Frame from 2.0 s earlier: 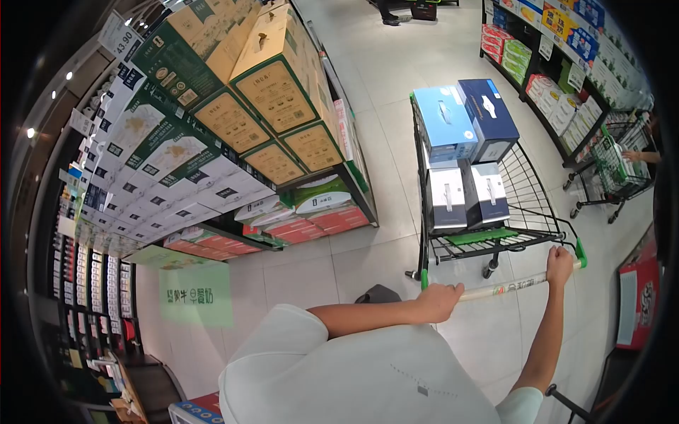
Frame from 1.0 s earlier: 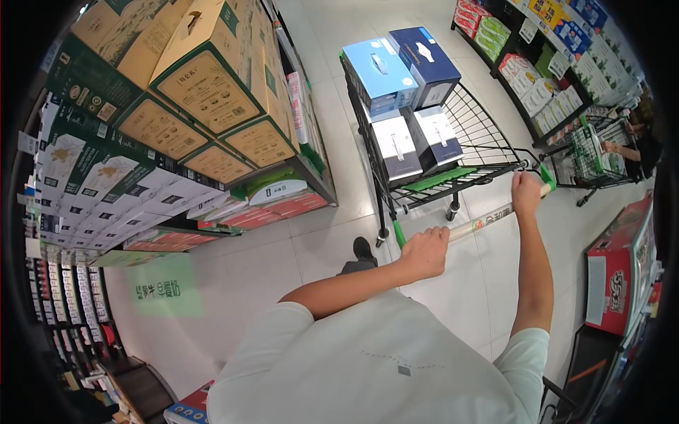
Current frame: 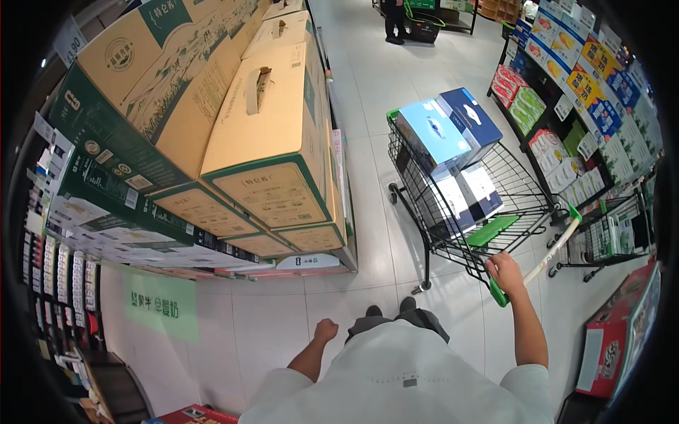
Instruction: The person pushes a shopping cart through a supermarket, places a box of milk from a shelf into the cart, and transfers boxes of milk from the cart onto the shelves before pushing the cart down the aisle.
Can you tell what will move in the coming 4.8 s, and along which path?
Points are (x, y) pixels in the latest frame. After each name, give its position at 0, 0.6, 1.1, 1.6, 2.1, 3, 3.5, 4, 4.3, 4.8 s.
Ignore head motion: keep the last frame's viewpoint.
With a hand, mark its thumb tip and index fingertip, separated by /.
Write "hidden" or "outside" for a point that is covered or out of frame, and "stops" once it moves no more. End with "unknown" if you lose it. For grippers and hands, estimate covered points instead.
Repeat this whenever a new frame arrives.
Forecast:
black wire shopping cart with green trim: (480, 207) (494, 190) (520, 170) stops
tan and green milk box: (267, 132) (267, 132) (267, 132) (261, 130) (266, 132) (290, 117) (384, 180) (453, 206) (492, 185) (517, 179)
left hand: (336, 326)/(333, 326) (357, 286)/(353, 287) (355, 280)/(357, 283) (347, 259)/(350, 260) (344, 242)/(352, 239) (319, 235)/(357, 227) (333, 222)/(361, 210) (387, 215)/(416, 206) (420, 245)/(415, 241) (336, 320)/(334, 326)
right hand: (489, 262)/(492, 264) (497, 240)/(500, 243) (393, 116)/(387, 108) (255, 92)/(254, 81) (255, 106)/(258, 91) (278, 109)/(301, 94) (409, 197)/(430, 185) (506, 191)/(513, 201) (520, 169)/(527, 179) (527, 158)/(533, 164)

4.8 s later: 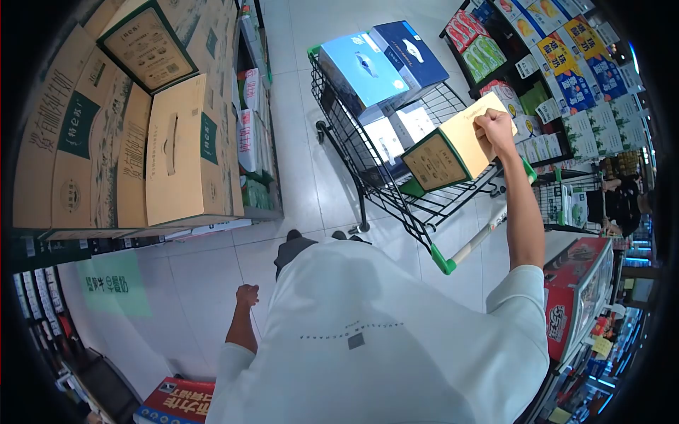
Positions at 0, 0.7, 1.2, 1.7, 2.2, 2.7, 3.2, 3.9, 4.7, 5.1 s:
black wire shopping cart with green trim: (419, 164) (419, 164) (419, 164) (410, 157) (411, 149) (408, 151) (409, 147) (410, 138) (416, 110) (417, 86)
tan and green milk box: (458, 146) (443, 155) stops
left hand: (259, 284)/(258, 290) (272, 255)/(270, 259) (268, 259)/(266, 264) (267, 253)/(265, 258) (274, 239)/(272, 243) (360, 204)/(358, 202) (395, 243)/(392, 228) (372, 198)/(354, 191) (377, 152)/(379, 147) (379, 121)/(383, 119)
right hand: (477, 119)/(484, 127) (443, 153)/(446, 158) (352, 203)/(359, 203) (507, 200)/(513, 198) (487, 217)/(480, 223) (452, 216)/(448, 221) (484, 205)/(492, 208) (434, 183)/(440, 190) (430, 156)/(435, 164) (434, 124)/(438, 133)

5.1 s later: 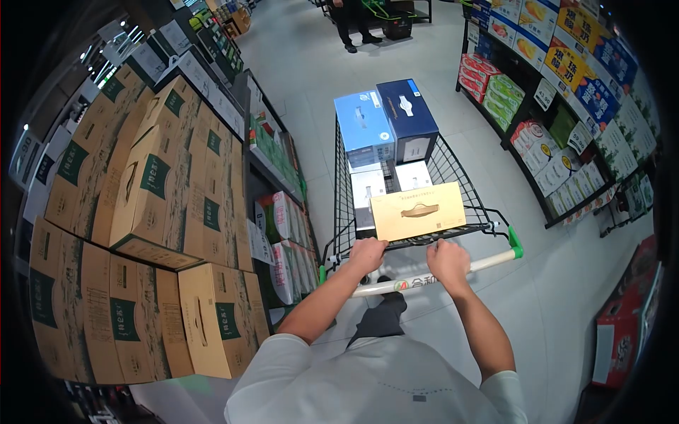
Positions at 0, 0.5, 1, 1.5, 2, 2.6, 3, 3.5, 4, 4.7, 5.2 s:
black wire shopping cart with green trim: (408, 207) (411, 159) (413, 154) (417, 158) (415, 162) (424, 163) (419, 160) (391, 142) (375, 127) (360, 116) (352, 109)
left hand: (378, 254)/(384, 248) (387, 207)/(391, 202) (392, 199)/(392, 197) (402, 209)/(404, 204) (399, 217)/(388, 211) (411, 211)/(400, 213) (406, 209)/(397, 207) (377, 186)/(368, 188) (355, 161)/(349, 163) (336, 148)/(332, 147) (328, 137)/(324, 137)
right hand: (432, 248)/(440, 253) (439, 192)/(446, 196) (440, 183)/(447, 187) (462, 174)/(463, 176) (476, 173)/(471, 160) (482, 177)/(482, 177) (477, 172)/(476, 171) (455, 156)/(456, 155) (435, 142)/(437, 141) (412, 127)/(416, 125) (399, 118)/(401, 117)

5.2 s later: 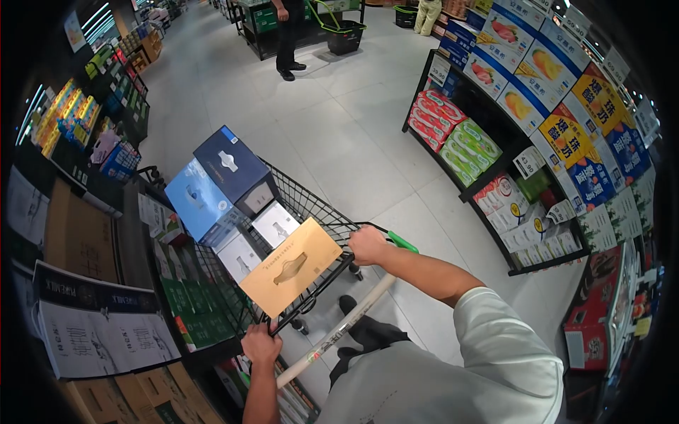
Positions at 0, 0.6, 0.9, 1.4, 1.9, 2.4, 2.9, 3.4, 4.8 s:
black wire shopping cart with green trim: (278, 257) (258, 228) (255, 220) (251, 202) (241, 183) (236, 177) (231, 172) (231, 164) (231, 165)
left hand: (273, 330)/(268, 333) (247, 300)/(243, 305) (241, 290)/(235, 295) (239, 265)/(232, 274) (232, 250)/(225, 253) (227, 240)/(219, 246) (226, 235)/(217, 240) (231, 223)/(223, 230) (247, 210)/(241, 215)
right hand: (360, 256)/(361, 249) (333, 230)/(334, 227) (325, 223)/(327, 221) (324, 201)/(325, 198) (314, 184)/(315, 183) (308, 183)/(310, 178) (305, 177)/(307, 172) (302, 166)/(303, 160) (302, 133)/(301, 132)

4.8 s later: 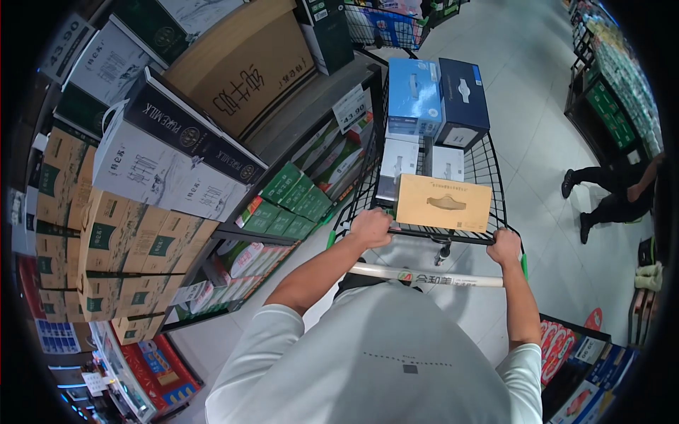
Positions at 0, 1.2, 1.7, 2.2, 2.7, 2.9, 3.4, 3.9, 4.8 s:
black wire shopping cart with green trim: (433, 185) (426, 177) (422, 180) (448, 181) (473, 195) (481, 193) (472, 190) (466, 182) (464, 186)
left hand: (388, 233)/(383, 227) (368, 252)/(363, 230) (361, 239)/(363, 233) (390, 250)/(395, 243) (421, 255)/(423, 247) (387, 238)/(384, 237) (316, 288)/(314, 292) (321, 271)/(319, 273) (303, 263)/(302, 266)
right hand: (496, 246)/(496, 243) (497, 244)/(499, 242) (491, 248)/(495, 243) (526, 218)/(524, 214) (425, 252)/(427, 244) (423, 256)/(426, 248) (435, 244)/(437, 244) (420, 224)/(431, 218) (424, 221)/(430, 223)

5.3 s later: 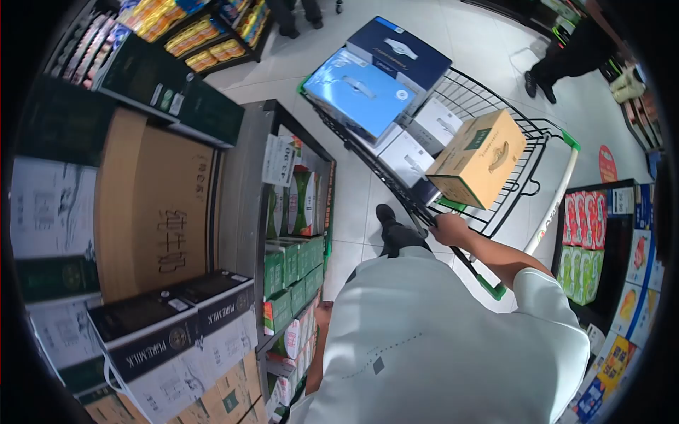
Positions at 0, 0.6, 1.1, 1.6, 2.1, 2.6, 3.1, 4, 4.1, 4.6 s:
black wire shopping cart with green trim: (446, 164) (434, 145) stops
tan and green milk box: (477, 159) (476, 159) (473, 158) (464, 116) (383, 73) (352, 60) (364, 62) stops
white and navy milk box: (406, 162) (406, 162) (406, 162) (406, 162) (406, 162) (406, 162) (406, 162) (410, 160) (413, 158) (428, 147)
left hand: (331, 301)/(330, 302) (323, 235)/(323, 238) (315, 262)/(314, 264) (322, 270)/(323, 273) (324, 277)/(325, 279) (331, 287)/(332, 289) (311, 261)/(314, 263) (321, 229)/(322, 231) (323, 222)/(323, 225) (325, 217)/(325, 218)
right hand: (432, 230)/(440, 229) (500, 151)/(507, 154) (492, 142)/(490, 143) (493, 78)/(495, 86) (398, 11)/(407, 22) (345, 19)/(354, 29) (430, 23)/(433, 26) (414, 161)/(422, 166) (418, 157)/(426, 164) (458, 122)/(473, 144)

